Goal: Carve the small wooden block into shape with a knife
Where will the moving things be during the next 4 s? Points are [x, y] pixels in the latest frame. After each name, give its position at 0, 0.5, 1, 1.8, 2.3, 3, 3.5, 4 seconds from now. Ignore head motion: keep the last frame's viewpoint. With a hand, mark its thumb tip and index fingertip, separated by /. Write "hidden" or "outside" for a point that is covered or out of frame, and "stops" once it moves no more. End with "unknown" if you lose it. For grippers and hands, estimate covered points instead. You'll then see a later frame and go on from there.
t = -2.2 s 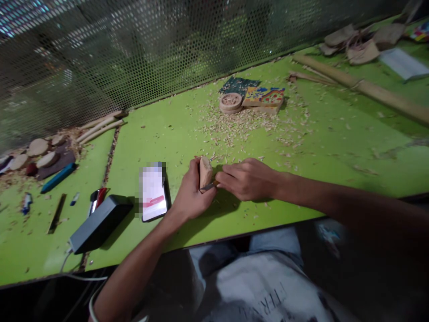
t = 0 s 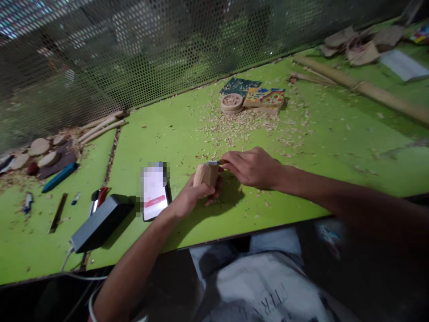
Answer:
small wooden block: [206, 176] [208, 186] [205, 184] [207, 190] [206, 188] [207, 185] [208, 179] [205, 174]
small carving knife: [219, 163] [221, 155] [221, 156] [221, 156] [221, 156] [221, 156] [222, 156] [215, 181]
left hand: [215, 188]/[220, 175] [201, 170]/[232, 182] [192, 165]/[230, 178] [181, 165]/[237, 188] [174, 160]/[235, 182] [212, 214]/[226, 164] [225, 192]/[217, 162] [216, 187]/[204, 154]
right hand: [223, 167]/[223, 162] [225, 160]/[225, 156] [225, 161]/[225, 158] [225, 161]/[226, 157] [225, 160]/[226, 158] [226, 161]/[226, 158] [226, 161]/[226, 157] [221, 182]/[219, 176]

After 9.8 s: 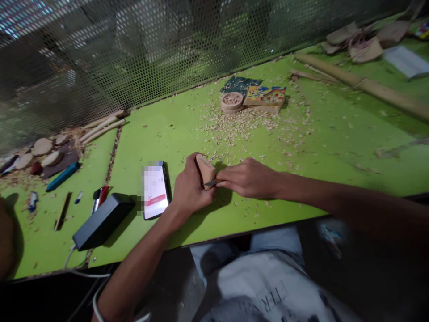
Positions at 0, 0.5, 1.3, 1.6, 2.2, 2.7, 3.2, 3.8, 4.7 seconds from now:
small carving knife: [215, 182] [215, 183] [228, 145] [215, 178] [215, 179] [216, 164] [215, 177] [215, 184] [249, 116]
left hand: [215, 183]/[201, 157] [215, 182]/[199, 158] [211, 182]/[199, 158] [214, 179]/[195, 155] [211, 179]/[190, 151] [207, 179]/[190, 152] [211, 180]/[202, 161] [216, 185]/[211, 161] [210, 191]/[211, 166]
right hand: [219, 185]/[219, 182] [219, 185]/[220, 183] [230, 153]/[228, 152] [218, 183]/[217, 180] [220, 181]/[220, 178] [226, 158]/[223, 158] [220, 180]/[218, 178] [218, 187]/[218, 183] [240, 126]/[240, 130]

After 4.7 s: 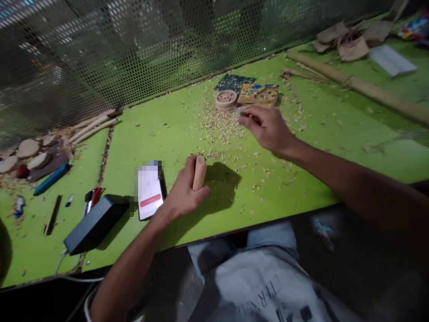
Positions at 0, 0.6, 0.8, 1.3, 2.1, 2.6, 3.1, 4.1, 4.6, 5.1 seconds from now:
small carving knife: [242, 114] [210, 182] [211, 186] [212, 178] [211, 177] [210, 182] [209, 181] [212, 181] [211, 189] [236, 118]
left hand: [206, 190]/[206, 165] [208, 191]/[210, 166] [209, 195]/[214, 170] [207, 197]/[213, 171] [209, 186]/[204, 160] [212, 182]/[198, 158] [212, 181]/[197, 157] [210, 189]/[207, 160] [212, 188]/[207, 165] unknown
right hand: [234, 123]/[233, 128] [214, 184]/[213, 183] [215, 187]/[214, 186] [217, 173]/[213, 172] [215, 181]/[214, 178] [214, 185]/[215, 181] [214, 182]/[213, 179] [216, 183]/[217, 181] [216, 186]/[217, 184] [230, 138]/[228, 140]

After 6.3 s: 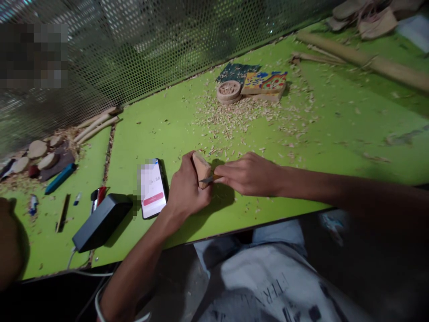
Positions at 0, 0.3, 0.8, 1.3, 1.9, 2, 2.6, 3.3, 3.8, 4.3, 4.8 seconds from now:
small wooden block: [202, 168] [198, 168] [198, 167] [200, 167] [198, 166] [196, 165] [199, 169] [204, 171] [205, 175] [205, 177] [203, 172]
small carving knife: [212, 178] [216, 167] [214, 176] [213, 179] [212, 173] [214, 170] [222, 143] [214, 178] [213, 182] [234, 123] [213, 180]
left hand: [211, 178]/[199, 158] [207, 181]/[198, 158] [208, 175]/[193, 155] [209, 176]/[191, 153] [206, 174]/[188, 151] [204, 175]/[188, 150] [203, 179]/[193, 156] [211, 190]/[215, 161] [212, 192]/[221, 171] [212, 197]/[220, 171] [210, 190]/[214, 164]
right hand: [218, 179]/[218, 176] [224, 157]/[221, 159] [219, 178]/[218, 174] [218, 180]/[219, 176] [219, 175]/[218, 171] [217, 173]/[217, 170] [227, 147]/[226, 146] [218, 180]/[216, 177] [217, 183]/[217, 180] [232, 129]/[234, 134] [217, 182]/[217, 179]

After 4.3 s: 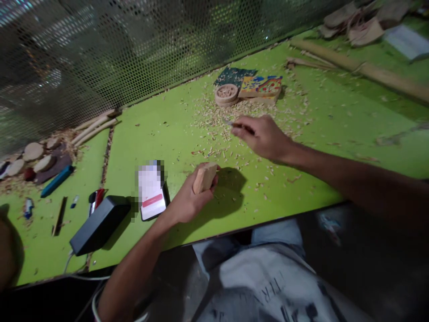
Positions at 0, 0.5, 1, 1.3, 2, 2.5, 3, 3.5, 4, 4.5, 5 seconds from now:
small wooden block: [204, 177] [203, 173] [204, 174] [203, 174] [202, 172] [204, 171] [201, 169] [202, 172] [200, 169] stops
small carving knife: [232, 124] [213, 180] [213, 183] [213, 179] [212, 183] [213, 182] [212, 181] [234, 124] [214, 178] stops
left hand: [212, 197]/[219, 171] [210, 190]/[213, 164] [210, 190]/[211, 164] [208, 189]/[209, 167] [210, 185]/[208, 164] [211, 184]/[207, 162] [208, 179]/[197, 156] [207, 185]/[199, 158] [208, 179]/[195, 154] stops
right hand: [231, 130]/[233, 135] [217, 182]/[216, 180] [220, 182]/[220, 179] [219, 176]/[218, 174] [219, 183]/[217, 180] [217, 183]/[213, 177] [218, 182]/[218, 178] [234, 128]/[234, 129] [217, 181]/[219, 174] stops

